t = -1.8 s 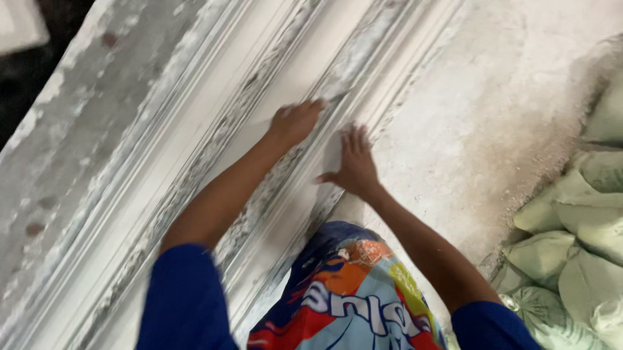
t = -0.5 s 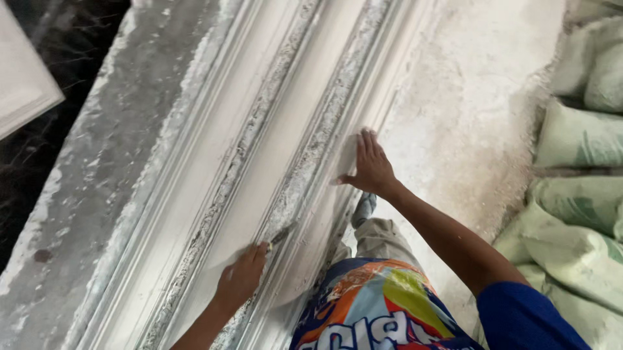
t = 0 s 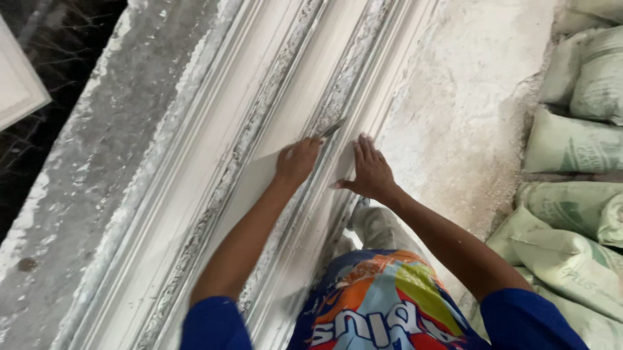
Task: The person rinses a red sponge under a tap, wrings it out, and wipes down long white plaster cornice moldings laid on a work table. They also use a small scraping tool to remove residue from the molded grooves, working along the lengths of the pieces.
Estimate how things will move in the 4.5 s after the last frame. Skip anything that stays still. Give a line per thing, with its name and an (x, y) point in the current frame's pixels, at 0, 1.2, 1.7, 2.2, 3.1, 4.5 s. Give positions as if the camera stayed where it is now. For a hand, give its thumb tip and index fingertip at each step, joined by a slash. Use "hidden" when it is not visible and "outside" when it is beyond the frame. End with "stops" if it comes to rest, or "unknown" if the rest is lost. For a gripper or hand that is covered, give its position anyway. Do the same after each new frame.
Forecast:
small metal scraper: (328, 132) (371, 29) (385, 0) outside (389, 79) outside
left hand: (313, 151)/(314, 146) (362, 48)/(362, 40) (374, 16)/(374, 10) outside (409, 85)/(392, 95) outside
right hand: (335, 188)/(358, 140) (391, 59)/(413, 18) (423, 18)/outside (430, 18)/outside (411, 65)/(407, 66) outside

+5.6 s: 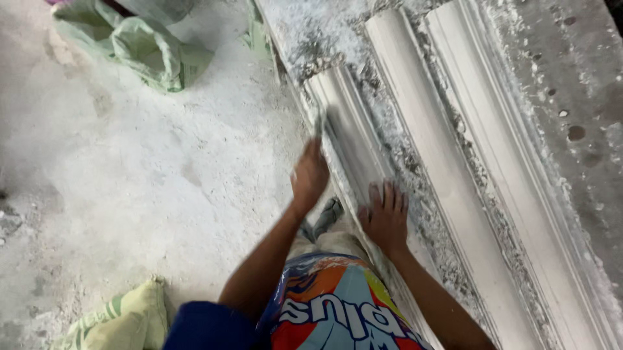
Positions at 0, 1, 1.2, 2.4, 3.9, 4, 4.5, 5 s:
small metal scraper: (318, 128) (325, 181) (332, 183) outside outside outside outside outside
left hand: (316, 144)/(313, 126) (295, 177)/(314, 179) (309, 175)/(320, 180) outside outside outside outside outside
right hand: (364, 207)/(374, 185) (359, 269)/(388, 278) (345, 295)/(371, 311) outside outside outside outside outside

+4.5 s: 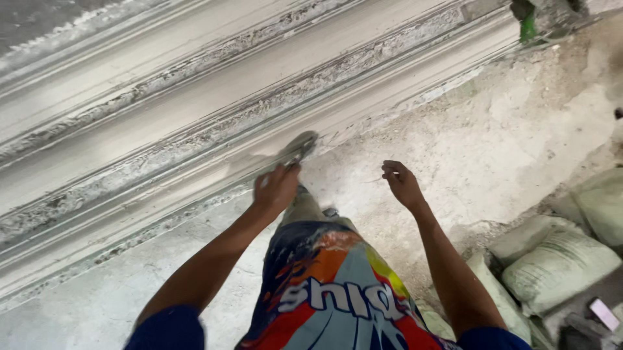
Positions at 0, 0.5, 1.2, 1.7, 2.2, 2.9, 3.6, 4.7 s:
small metal scraper: (301, 153) (325, 142) (341, 133) (340, 133) (379, 110) (416, 91) (460, 70) (370, 124)
left hand: (295, 182)/(300, 169) (312, 173)/(316, 165) (324, 166)/(328, 154) (339, 157)/(341, 147) (365, 138)/(369, 129) (405, 115)/(407, 106) (449, 95)/(453, 86) (359, 147)/(361, 130)
right hand: (385, 168)/(382, 160) (383, 142)/(386, 128) (392, 141)/(392, 130) (424, 158)/(424, 151) (423, 153)/(421, 147) (427, 129)/(429, 120) (483, 70)/(476, 61) (425, 115)/(437, 93)

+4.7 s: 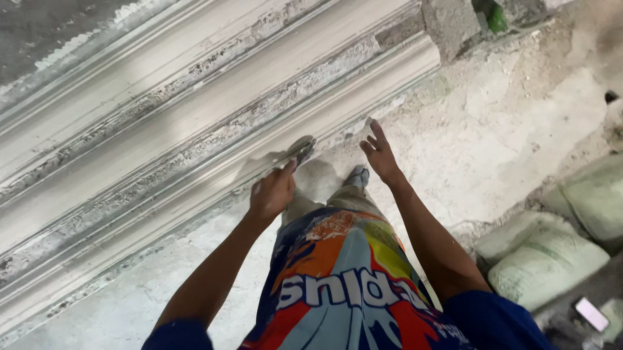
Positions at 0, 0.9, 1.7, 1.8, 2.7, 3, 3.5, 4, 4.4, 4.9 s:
small metal scraper: (302, 156) (327, 162) (336, 128) (345, 123) (316, 162) (329, 163) (325, 149) (335, 136) (312, 139) (274, 160)
long white plaster cornice molding: (165, 209) (165, 209) (165, 209) (165, 209) (233, 149) (236, 141) (233, 138) (227, 148) stops
left hand: (292, 180)/(294, 162) (323, 194)/(315, 172) (366, 121)/(348, 133) (361, 122)/(344, 132) (332, 152)/(320, 160) (349, 152)/(334, 164) (352, 142)/(330, 152) (364, 134)/(343, 132) (320, 145)/(305, 144) (301, 160)/(284, 156)
right hand: (359, 140)/(372, 115) (368, 131)/(377, 133) (356, 113)/(330, 93) (353, 113)/(328, 94) (376, 57)/(375, 47) (391, 44)/(382, 55) (386, 41)/(384, 52) (349, 127)/(336, 129) (327, 141)/(314, 138) (298, 154)/(285, 151)

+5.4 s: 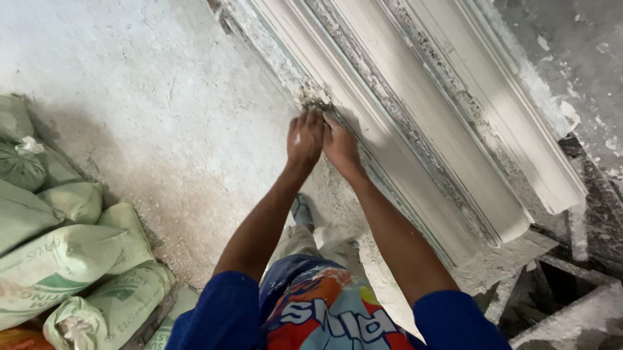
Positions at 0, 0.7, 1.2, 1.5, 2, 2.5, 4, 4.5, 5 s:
small metal scraper: (315, 107) (344, 169) (358, 176) (350, 186) (403, 256) (367, 237) outside outside outside
long white plaster cornice molding: (329, 83) (329, 83) (291, 42) (287, 65) outside stops
left hand: (326, 137)/(325, 124) (345, 188)/(344, 182) (335, 175)/(347, 174) (330, 183)/(343, 185) (397, 271)/(394, 265) (344, 222)/(364, 225) outside outside outside
right hand: (327, 131)/(328, 116) (346, 195)/(349, 184) (444, 263)/(447, 257) (441, 275)/(440, 267) (385, 302)/(384, 286) (340, 279)/(340, 272) outside outside outside

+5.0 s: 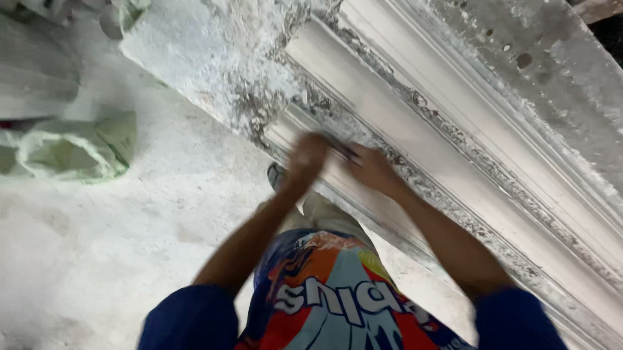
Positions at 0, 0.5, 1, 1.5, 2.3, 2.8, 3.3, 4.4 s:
small metal scraper: (338, 147) (319, 134) (338, 133) (316, 145) (385, 186) (462, 255) (506, 289) outside
left hand: (325, 147)/(325, 139) (297, 130)/(298, 124) (327, 152)/(331, 140) (284, 124)/(311, 134) (375, 171)/(385, 175) (444, 240)/(448, 242) (496, 278)/(494, 275) outside
right hand: (348, 162)/(345, 146) (326, 151)/(323, 134) (326, 208)/(341, 181) (402, 246)/(438, 264) (420, 257)/(450, 270) (418, 268)/(443, 277) (458, 289)/(481, 299) outside

